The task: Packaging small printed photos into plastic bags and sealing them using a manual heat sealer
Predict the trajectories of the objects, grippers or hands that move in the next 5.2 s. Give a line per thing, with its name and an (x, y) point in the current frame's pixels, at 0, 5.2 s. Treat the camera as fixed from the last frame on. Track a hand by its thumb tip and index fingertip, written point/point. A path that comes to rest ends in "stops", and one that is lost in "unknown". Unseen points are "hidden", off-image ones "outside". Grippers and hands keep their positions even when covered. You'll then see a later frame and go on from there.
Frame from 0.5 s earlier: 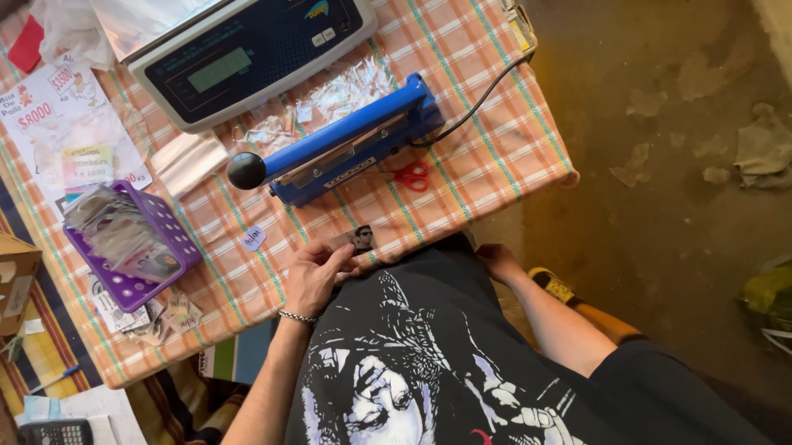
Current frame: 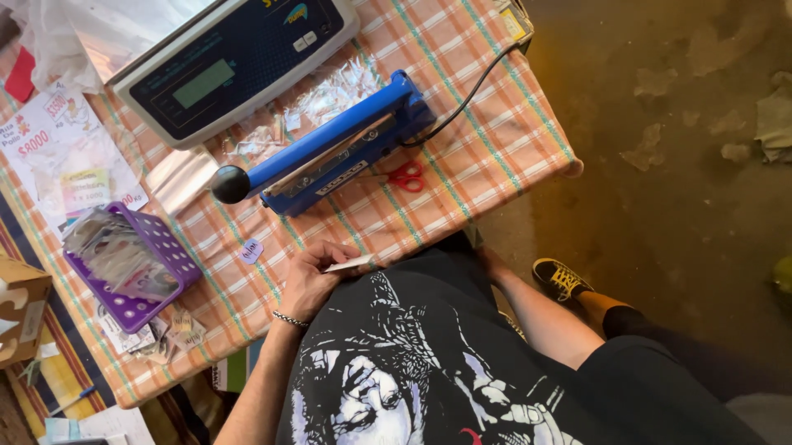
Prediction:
left hand: (361, 273)/(345, 266) (108, 290)/(109, 292)

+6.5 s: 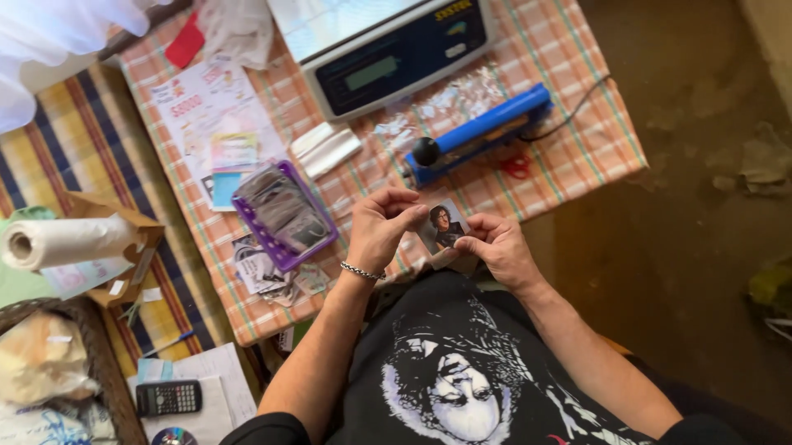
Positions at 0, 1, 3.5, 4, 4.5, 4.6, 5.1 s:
small color portrait photo: (442, 226) (535, 282) hidden hidden (436, 243) (421, 243) (334, 228)
small clear plastic bag: (441, 235) (535, 275) hidden hidden hidden hidden (339, 231)
left hand: (427, 209)/(418, 196) (535, 282)/(539, 274) unknown
right hand: (452, 237)/(456, 229) (530, 279)/(532, 277) unknown

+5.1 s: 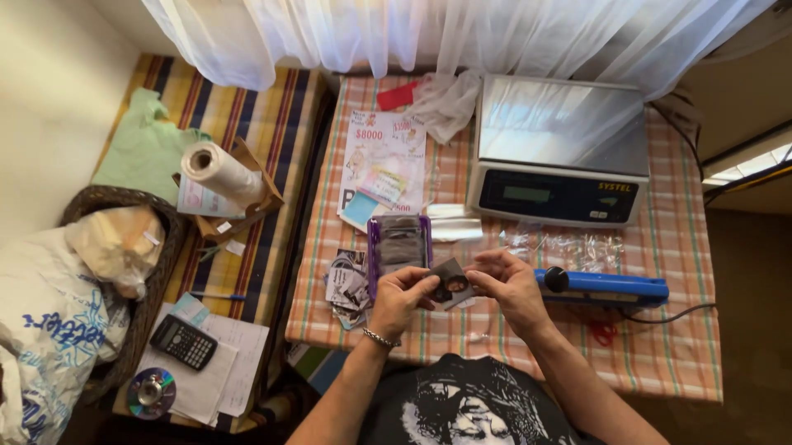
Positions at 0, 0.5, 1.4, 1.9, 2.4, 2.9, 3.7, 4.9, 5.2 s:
small color portrait photo: (450, 284) (478, 276) (521, 270) (504, 287) (499, 292) (499, 291) (474, 319) (457, 284) (443, 251)
small clear plastic bag: (453, 289) (481, 280) (520, 276) (503, 290) (499, 293) (499, 288) (479, 307) (480, 294) (474, 294)
small black-and-white portrait photo: hidden hidden (449, 294) (456, 285) (453, 253) stops
left hand: (437, 278)/(435, 276) (467, 281)/(461, 275) (432, 294)/(438, 303) (457, 288)/(450, 296) (484, 301)/(488, 294) (482, 298)/(481, 295) (474, 308)/(482, 297) (451, 274)/(448, 254) (435, 259)/(434, 250)
right hand: (469, 274)/(474, 256) (490, 272)/(497, 256) (531, 275)/(539, 263) (513, 293)/(524, 280) (506, 300)/(519, 285) (488, 304)/(497, 294) (473, 325)/(478, 286) (483, 315)/(478, 289) (483, 307)/(481, 288)

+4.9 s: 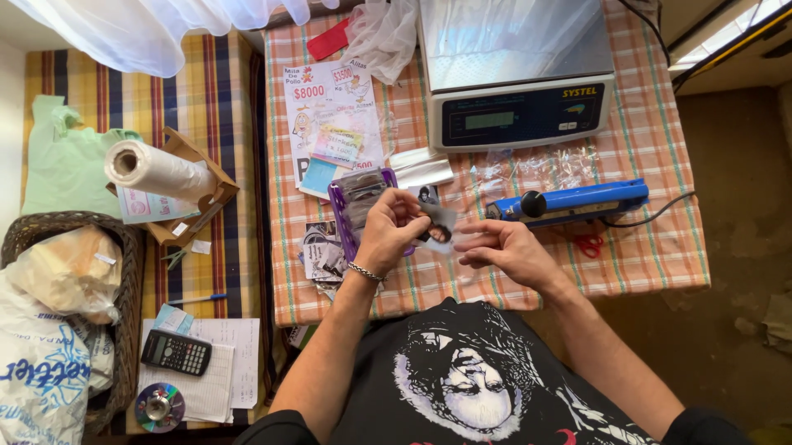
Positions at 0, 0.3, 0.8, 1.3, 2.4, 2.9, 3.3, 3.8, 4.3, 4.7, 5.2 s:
small color portrait photo: (434, 230) (412, 199) (436, 232) (436, 246) (436, 227) (430, 223) (442, 233) (450, 244) (459, 250) (463, 261) (448, 248)
small clear plastic bag: (460, 235) (454, 235) (471, 233) (464, 244) (459, 238) (457, 243) (460, 242) (457, 246) (459, 245) (463, 255) (451, 243)
left hand: (425, 221)/(418, 200) (405, 209)/(402, 200) (446, 243)/(440, 225) (448, 256)/(446, 222) (427, 218)/(427, 218) (420, 213)/(423, 215) (436, 223)/(434, 224) (449, 237)/(445, 222) (452, 238)/(456, 236) (472, 265)/(462, 243) (450, 249)/(443, 241)
right hand: (467, 256)/(457, 230) (465, 247)/(460, 228) (464, 244)/(464, 216) (468, 243)/(462, 223) (461, 248)/(469, 221) (462, 251)/(469, 224) (463, 250)/(470, 223) (463, 252)/(466, 226) (466, 244)/(469, 223) (462, 240)/(464, 230) (472, 243)/(480, 219)

